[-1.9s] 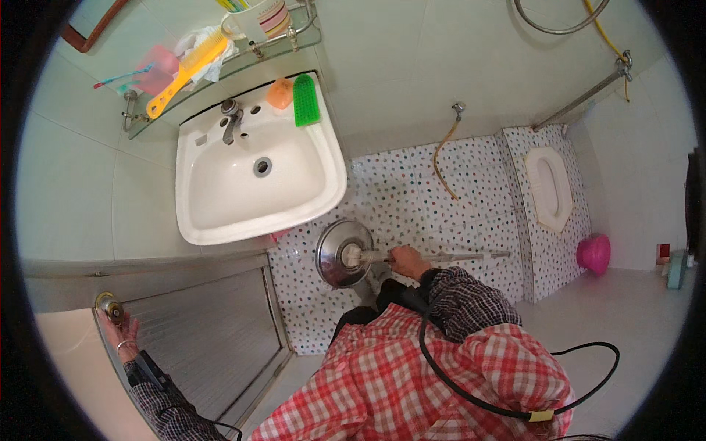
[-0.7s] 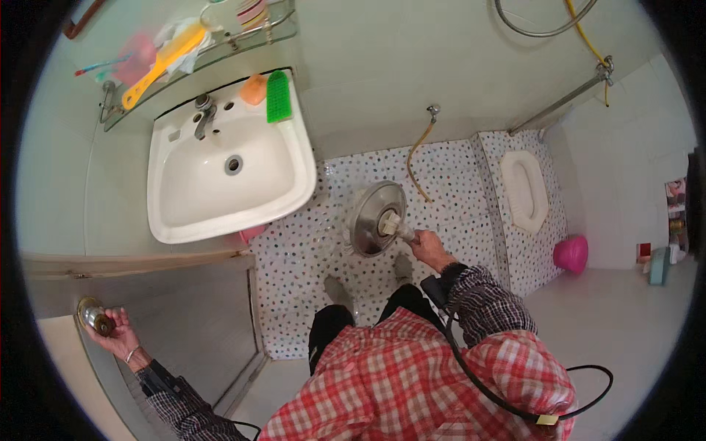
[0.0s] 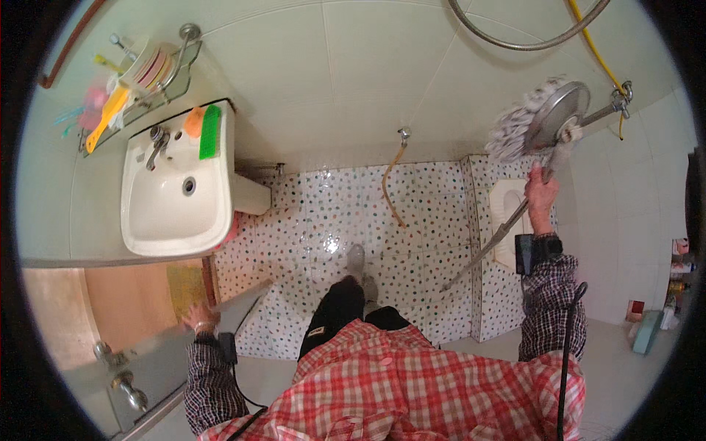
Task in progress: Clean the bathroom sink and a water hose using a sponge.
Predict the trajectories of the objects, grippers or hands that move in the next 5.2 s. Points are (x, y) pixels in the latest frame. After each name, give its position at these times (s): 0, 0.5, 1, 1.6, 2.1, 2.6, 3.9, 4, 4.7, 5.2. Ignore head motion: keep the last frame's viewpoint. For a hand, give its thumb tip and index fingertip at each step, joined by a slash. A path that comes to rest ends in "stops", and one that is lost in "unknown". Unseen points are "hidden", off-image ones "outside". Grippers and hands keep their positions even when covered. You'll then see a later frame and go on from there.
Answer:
metal bathroom door: (163, 362) (213, 357) (280, 334) stops
spin mop with metal handle: (524, 204) (560, 156) (573, 114) (548, 111) (533, 142) stops
short yellowish rubber hose: (384, 182) (384, 182) (384, 182) (384, 182) (384, 182) (382, 181) (376, 204) (376, 206) (370, 206) (370, 207)
left hand: (215, 312)/(202, 304) (254, 332)/(245, 334) (340, 282)/(340, 282) (369, 279)/(366, 281) (381, 256)/(381, 256) (393, 232)/(397, 233) (376, 232)/(378, 231) stops
right hand: (533, 162)/(530, 178) (582, 120)/(580, 132) (576, 86)/(573, 96) (549, 78)/(549, 76) (500, 193)/(497, 195) (398, 156)/(399, 152) (386, 171)/(384, 174) (386, 173)/(385, 176) (410, 143)/(410, 143) (405, 132)/(403, 124)

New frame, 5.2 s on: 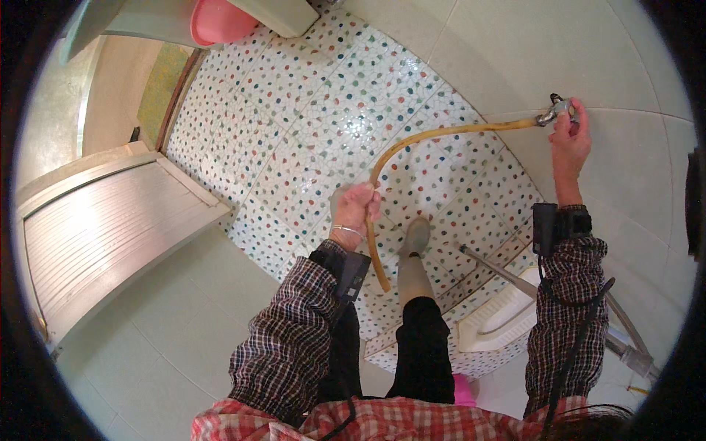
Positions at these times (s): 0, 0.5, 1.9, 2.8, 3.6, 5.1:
short yellowish rubber hose: (410, 139) (407, 141) (409, 135) (423, 140) (414, 136) (437, 154)
left hand: (369, 184)/(377, 186) (361, 178)/(380, 196) (372, 172)/(383, 186) (389, 201)/(405, 215) (398, 223)/(409, 228) (381, 231)/(387, 237)
right hand: (563, 112)/(571, 100) (565, 111)/(573, 101) (436, 224)/(436, 216) (415, 250)/(408, 229) (409, 226)/(400, 236) (561, 129)/(566, 112)

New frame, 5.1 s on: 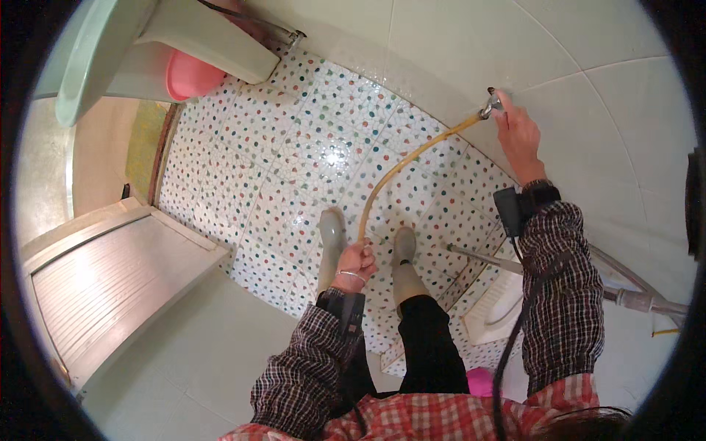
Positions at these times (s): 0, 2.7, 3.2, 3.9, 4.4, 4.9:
short yellowish rubber hose: (404, 162) (386, 120) (400, 127) (414, 146) (413, 139) (413, 141)
green scrub brush: hidden hidden (372, 209) (379, 172) (385, 154) (379, 157)
left hand: (364, 239)/(370, 243) (330, 173)/(338, 173) (355, 188)/(363, 187) (358, 205)/(365, 207) (351, 199)/(357, 197) (347, 199)/(353, 197)

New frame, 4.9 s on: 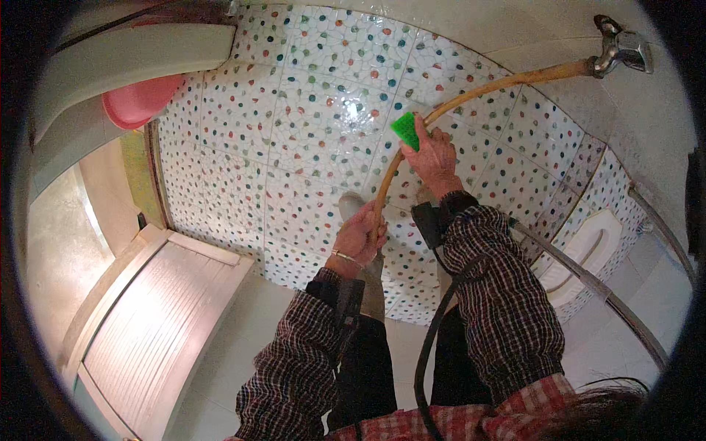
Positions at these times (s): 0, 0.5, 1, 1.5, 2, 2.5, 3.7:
short yellowish rubber hose: (455, 103) (459, 96) (460, 106) (440, 123) (465, 116) (471, 94) (451, 69)
green scrub brush: (408, 133) (417, 147) (404, 144) (473, 112) (412, 161) (425, 181) (427, 180)
left hand: (373, 210)/(381, 200) (381, 208)/(390, 199) (373, 224)/(377, 211) (368, 226)/(372, 208) (381, 210)/(386, 199) (386, 216)/(388, 211) (377, 221)/(382, 226)
right hand: (404, 149)/(419, 123) (403, 165)/(417, 136) (407, 160)/(413, 128) (469, 130)/(479, 98) (416, 178)/(421, 150) (426, 165)/(423, 156) (440, 155)/(407, 160)

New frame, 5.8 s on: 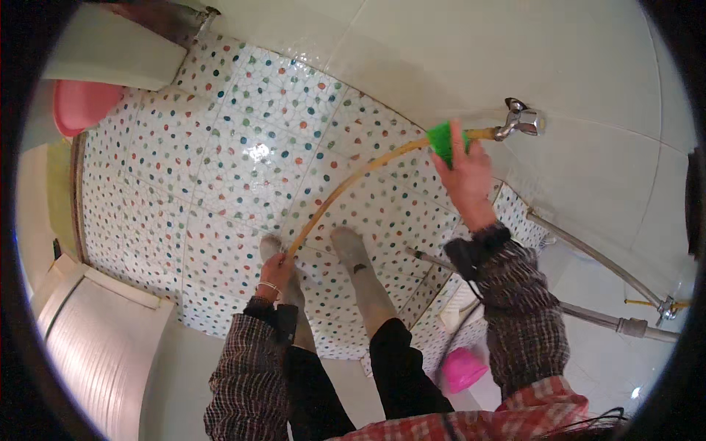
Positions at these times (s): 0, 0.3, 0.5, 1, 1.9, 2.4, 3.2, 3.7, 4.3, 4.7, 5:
short yellowish rubber hose: (370, 166) (387, 166) (370, 165) (384, 162) (383, 144) (373, 142) (378, 138) (386, 137) (372, 132) stops
green scrub brush: (448, 143) (414, 158) (453, 148) (447, 149) (325, 235) (336, 219) (310, 268) (314, 270) (383, 218) (442, 293) (469, 289)
left hand: (295, 254)/(296, 255) (298, 245)/(299, 246) (280, 244)/(280, 245) (295, 237)/(295, 238) (292, 234)/(297, 238) (301, 255)/(307, 260) (311, 234)/(307, 228) (311, 240)/(304, 226) (343, 260)/(336, 243) (524, 156)/(504, 127) (521, 134)/(513, 113)
right hand: (445, 158)/(461, 124) (415, 176)/(414, 143) (451, 165)/(450, 134) (446, 168)/(445, 135) (320, 227)/(327, 210) (345, 196)/(328, 196) (302, 264)/(298, 246) (309, 254)/(305, 253) (376, 229)/(394, 206) (431, 260)/(440, 236) (462, 272)/(463, 254)

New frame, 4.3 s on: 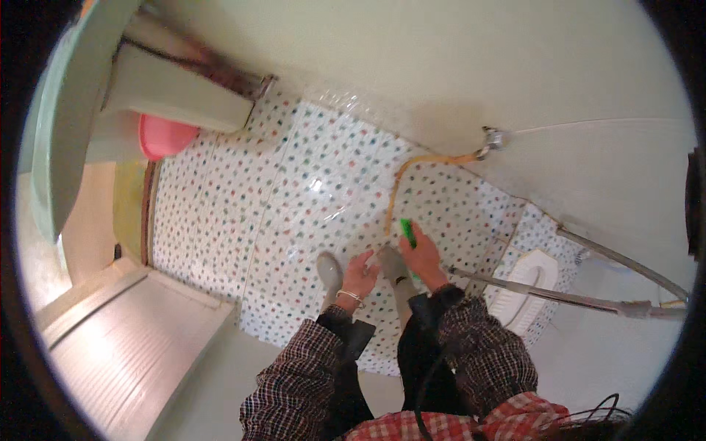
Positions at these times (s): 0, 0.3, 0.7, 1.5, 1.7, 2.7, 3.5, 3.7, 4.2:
spin mop with metal handle: (634, 310) (634, 310) (634, 310) (634, 310) (634, 310) (628, 313) outside outside (85, 338)
green scrub brush: (408, 234) (457, 295) (480, 291) (412, 323) (395, 343) (361, 436) (282, 408) (234, 396) (188, 345)
left hand: (376, 266)/(371, 253) (501, 170)/(483, 150) (504, 153)/(495, 138) (417, 327)/(413, 305) (408, 351)/(396, 326) (371, 436)/(360, 433) (286, 412)/(275, 404) (234, 401)/(230, 386) (194, 354)/(188, 343)
right hand: (402, 241)/(417, 224) (445, 265)/(453, 246) (471, 274)/(475, 262) (409, 317)/(408, 304) (398, 334)/(392, 324) (533, 300)/(534, 292) (342, 326)/(337, 310) (252, 319)/(253, 300) (173, 244)/(180, 225)

